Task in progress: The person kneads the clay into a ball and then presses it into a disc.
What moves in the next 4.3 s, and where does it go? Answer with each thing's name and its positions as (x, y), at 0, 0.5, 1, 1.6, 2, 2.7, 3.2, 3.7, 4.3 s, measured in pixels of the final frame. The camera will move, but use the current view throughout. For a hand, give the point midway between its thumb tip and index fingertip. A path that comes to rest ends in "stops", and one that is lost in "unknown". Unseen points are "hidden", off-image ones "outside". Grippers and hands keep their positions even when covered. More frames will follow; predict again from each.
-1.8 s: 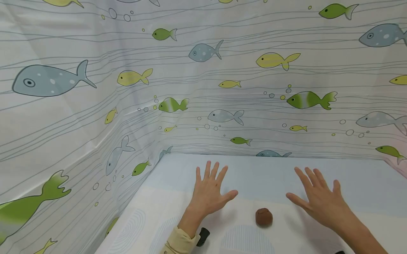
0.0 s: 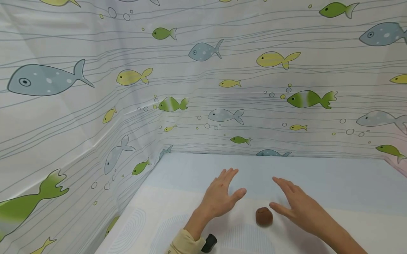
brown clay ball: (264, 217) (264, 217) (264, 217) (264, 217) (263, 211) (258, 198) (251, 199) (253, 194) (250, 189)
right hand: (268, 191) (260, 201) (256, 214) (258, 219) (257, 213) (253, 199) (245, 200) (246, 195) (243, 184)

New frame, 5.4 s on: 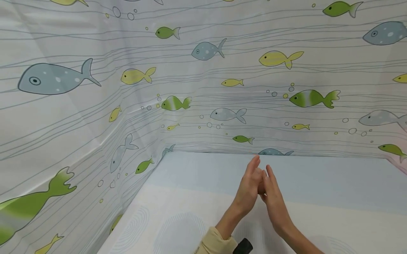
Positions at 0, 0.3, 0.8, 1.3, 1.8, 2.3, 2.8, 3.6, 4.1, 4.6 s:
brown clay ball: (261, 186) (270, 184) (279, 183) (276, 182) (250, 185) (241, 184) (255, 181) (282, 181) (262, 181) (245, 181)
left hand: (256, 162) (264, 167) (274, 172) (267, 167) (239, 155) (229, 151) (244, 160) (271, 172) (247, 162) (231, 155)
right hand: (264, 170) (273, 162) (288, 151) (279, 154) (251, 171) (245, 173) (262, 163) (290, 151) (267, 161) (251, 171)

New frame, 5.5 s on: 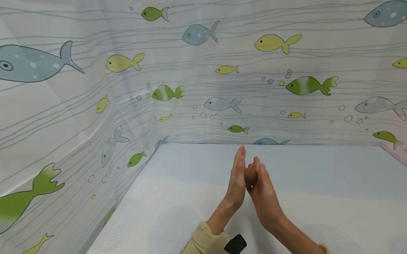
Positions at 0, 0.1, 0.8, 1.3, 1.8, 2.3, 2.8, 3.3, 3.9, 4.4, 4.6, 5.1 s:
brown clay ball: (250, 176) (255, 178) (271, 179) (251, 180) (242, 180) (237, 180) (256, 182) (263, 183) (264, 184) (247, 183) (245, 183) (241, 183)
left hand: (239, 151) (244, 154) (264, 163) (240, 153) (230, 150) (222, 145) (246, 157) (254, 161) (254, 160) (235, 153) (233, 152) (228, 151)
right hand: (258, 161) (263, 159) (276, 150) (255, 162) (238, 173) (247, 171) (263, 161) (271, 157) (270, 160) (252, 167) stops

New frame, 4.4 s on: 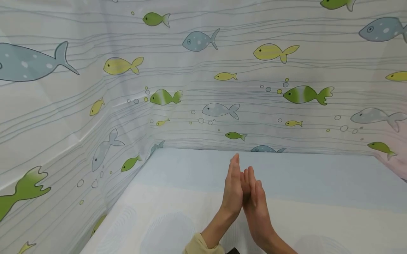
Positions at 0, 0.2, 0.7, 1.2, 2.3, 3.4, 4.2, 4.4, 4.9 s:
brown clay ball: (245, 190) (243, 190) (239, 190) (254, 190) (263, 191) (243, 191) (240, 193) (250, 193) (264, 196)
left hand: (233, 158) (231, 158) (226, 156) (243, 165) (253, 170) (229, 158) (226, 157) (241, 163) (261, 173)
right hand: (250, 174) (249, 175) (248, 175) (262, 165) (269, 161) (250, 175) (250, 174) (257, 170) (270, 164)

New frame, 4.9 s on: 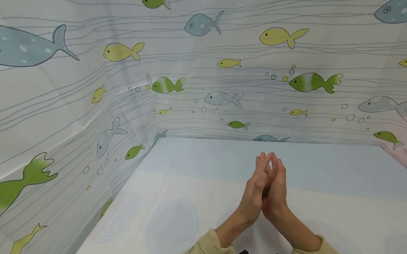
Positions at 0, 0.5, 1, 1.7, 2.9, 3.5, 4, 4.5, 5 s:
brown clay ball: (266, 186) (272, 182) (264, 182) (243, 182) (257, 181) (271, 181) (266, 183) (248, 183) (241, 183)
left hand: (264, 163) (266, 162) (257, 158) (227, 147) (247, 156) (262, 160) (259, 159) (237, 152) (225, 145)
right hand: (273, 155) (282, 150) (274, 153) (245, 181) (267, 157) (283, 147) (273, 150) (256, 161) (250, 165)

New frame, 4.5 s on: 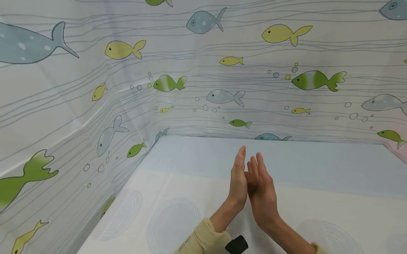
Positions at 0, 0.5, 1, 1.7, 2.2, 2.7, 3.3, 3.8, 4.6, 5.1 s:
brown clay ball: (251, 182) (243, 182) (247, 182) (269, 184) (272, 184) (274, 182) (261, 182) (245, 181) (250, 180) (268, 183)
left hand: (240, 151) (227, 144) (235, 146) (261, 160) (264, 161) unknown
right hand: (258, 160) (253, 164) (260, 161) (280, 150) (284, 149) (289, 146) (269, 154) (256, 161) (264, 157) (279, 150)

